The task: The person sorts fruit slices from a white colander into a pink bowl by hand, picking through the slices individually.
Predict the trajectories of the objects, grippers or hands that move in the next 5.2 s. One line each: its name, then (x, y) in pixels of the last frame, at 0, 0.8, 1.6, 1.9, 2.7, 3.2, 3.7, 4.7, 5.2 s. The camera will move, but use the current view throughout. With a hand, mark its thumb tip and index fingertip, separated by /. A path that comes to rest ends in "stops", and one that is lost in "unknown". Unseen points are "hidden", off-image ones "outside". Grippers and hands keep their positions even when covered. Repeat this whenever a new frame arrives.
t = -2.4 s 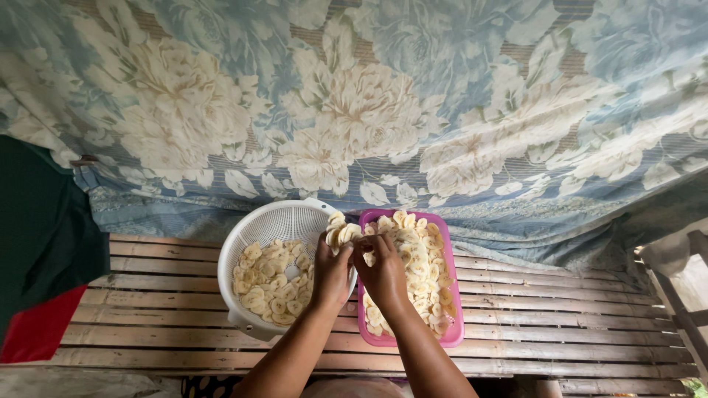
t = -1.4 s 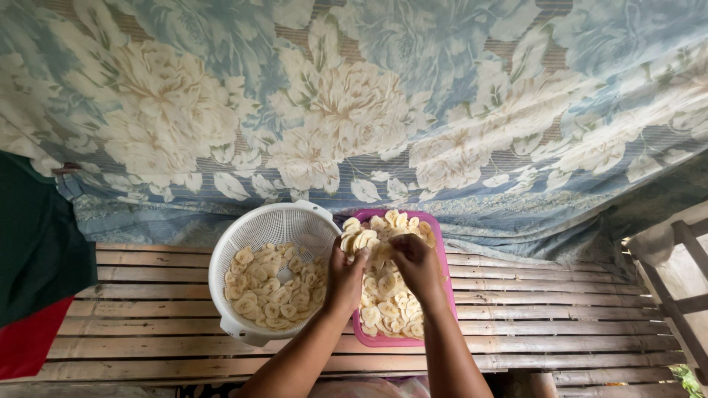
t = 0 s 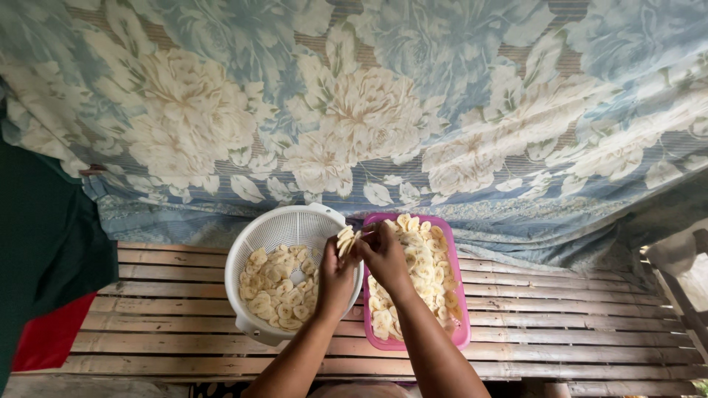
handful of banana slices: (346, 240) (343, 233) (339, 236) (340, 232) (346, 248) (351, 269) (341, 252) stops
left hand: (356, 249)/(354, 236) (342, 237)/(342, 225) (333, 237)/(334, 222) (345, 247)/(346, 229) (340, 250)/(343, 229) (347, 264)/(357, 247) (345, 252)/(346, 241) (348, 253)/(348, 245) (344, 245)/(347, 239)
right hand: (357, 240)/(362, 230) (386, 243)/(385, 237) (399, 248)/(400, 242) (354, 250)/(353, 237) (395, 236)/(393, 228) (371, 231)/(366, 235) (360, 248)/(356, 245) (363, 263)/(360, 249) (399, 240)/(401, 237)

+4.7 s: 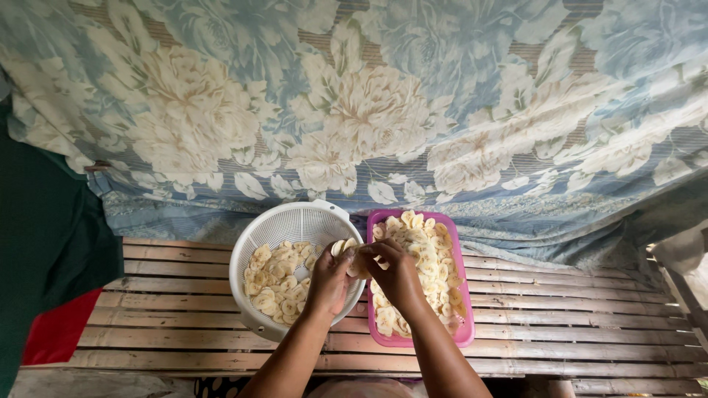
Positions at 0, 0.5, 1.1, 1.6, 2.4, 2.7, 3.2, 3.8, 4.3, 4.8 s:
handful of banana slices: (348, 254) (350, 249) (352, 223) (365, 216) (382, 215) (384, 223) (360, 221) (394, 238) stops
left hand: (351, 252)/(352, 243) (347, 244)/(350, 237) (359, 224)/(362, 220) (365, 208)/(366, 204) (386, 215)/(391, 210) (382, 217)/(390, 216) (355, 217)/(362, 211) (406, 249)/(403, 231) (407, 250)/(407, 231) (406, 248)/(402, 227)
right hand: (366, 261)/(363, 247) (402, 239)/(404, 235) (374, 231)/(374, 220) (414, 213)/(419, 208) (400, 223)/(400, 212) (422, 216)/(420, 211) (385, 282)/(375, 268) (420, 247)/(415, 242) (420, 251)/(419, 248) (419, 253)/(420, 238)

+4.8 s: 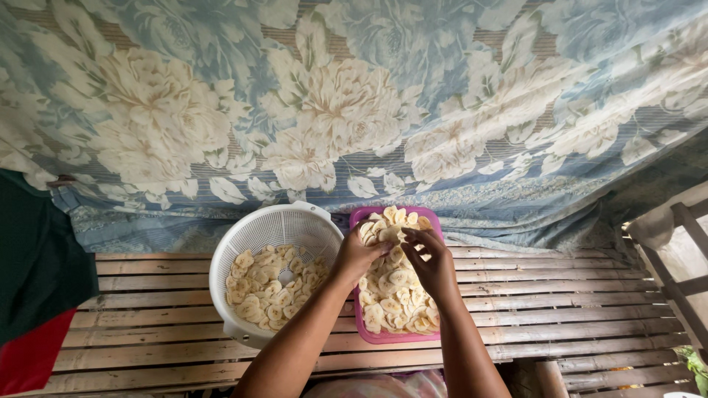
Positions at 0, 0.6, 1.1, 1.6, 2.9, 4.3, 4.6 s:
left hand: (391, 243)/(386, 222) (382, 241)/(383, 230) (377, 233)/(380, 229) (382, 235)/(382, 234) (374, 232)/(378, 230) (386, 236)/(383, 226) (393, 240)/(392, 231)
right hand: (404, 246)/(404, 232) (398, 244)/(396, 235) (400, 256)/(402, 252) (393, 250)/(396, 243) (398, 241)/(398, 238) (437, 227)/(429, 234) (411, 238)/(410, 232)

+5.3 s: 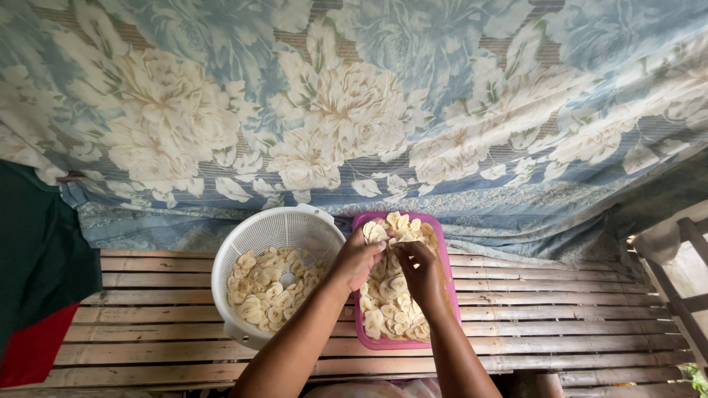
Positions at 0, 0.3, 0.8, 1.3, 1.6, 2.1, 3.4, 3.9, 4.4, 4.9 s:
handful of banana slices: (376, 233) (378, 238) (398, 244) (395, 233) (377, 224) (391, 206) (376, 231) (381, 235) (385, 245) (377, 251)
left hand: (383, 243)/(383, 225) (386, 253)/(388, 229) (412, 250)/(405, 233) (409, 239)/(404, 225) (394, 229)/(387, 215) (408, 216)/(401, 197) (369, 226)/(373, 216) (376, 231)/(382, 228) (377, 243)/(384, 237) (371, 246)/(379, 242)
right hand: (397, 253)/(395, 246) (419, 244)/(412, 244) (418, 246)/(415, 241) (419, 234)/(415, 229) (446, 217)/(439, 217) (440, 208)/(437, 203) (399, 248)/(404, 250) (406, 251)/(409, 250) (403, 257)/(402, 244) (408, 278)/(406, 273)

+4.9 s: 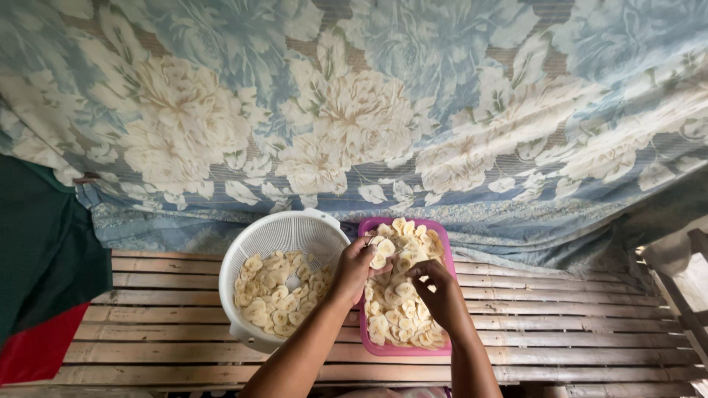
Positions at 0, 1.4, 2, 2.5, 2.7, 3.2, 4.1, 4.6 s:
handful of banana slices: (381, 252) (388, 253) (384, 252) (393, 262) (401, 255) (407, 257) hidden hidden
left hand: (375, 247)/(383, 243) (392, 256)/(397, 248) (391, 252)/(392, 247) (384, 264)/(390, 235) (392, 266)/(392, 228) (405, 272)/(403, 237) (394, 256)/(397, 248) (406, 267)/(406, 259)
right hand: (412, 280)/(410, 274) (409, 253)/(403, 257) (421, 279)/(425, 280) (417, 270)/(417, 267) (402, 261)/(406, 254) (417, 264)/(415, 259) (423, 259)/(426, 254) (417, 263)/(421, 255)

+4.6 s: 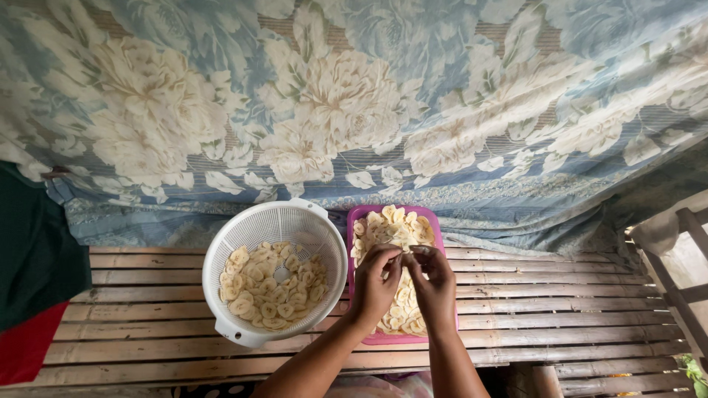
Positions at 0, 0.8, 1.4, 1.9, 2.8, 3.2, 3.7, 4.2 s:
handful of banana slices: hidden hidden hidden hidden (305, 240) (313, 242) (319, 244) (326, 242)
left hand: (397, 263)/(396, 255) (278, 267)/(262, 243) (276, 262)/(273, 244) (273, 259)/(272, 238) (319, 254)/(319, 230) (329, 244)/(326, 230) (321, 237)/(328, 229) (326, 235)/(330, 230)
right hand: (407, 258)/(412, 250) (418, 260)/(415, 254) (338, 315)/(326, 299) (322, 320)/(317, 308) (328, 248)/(330, 236) (336, 244)/(335, 235) (365, 227)/(362, 229) (396, 228)/(397, 224)

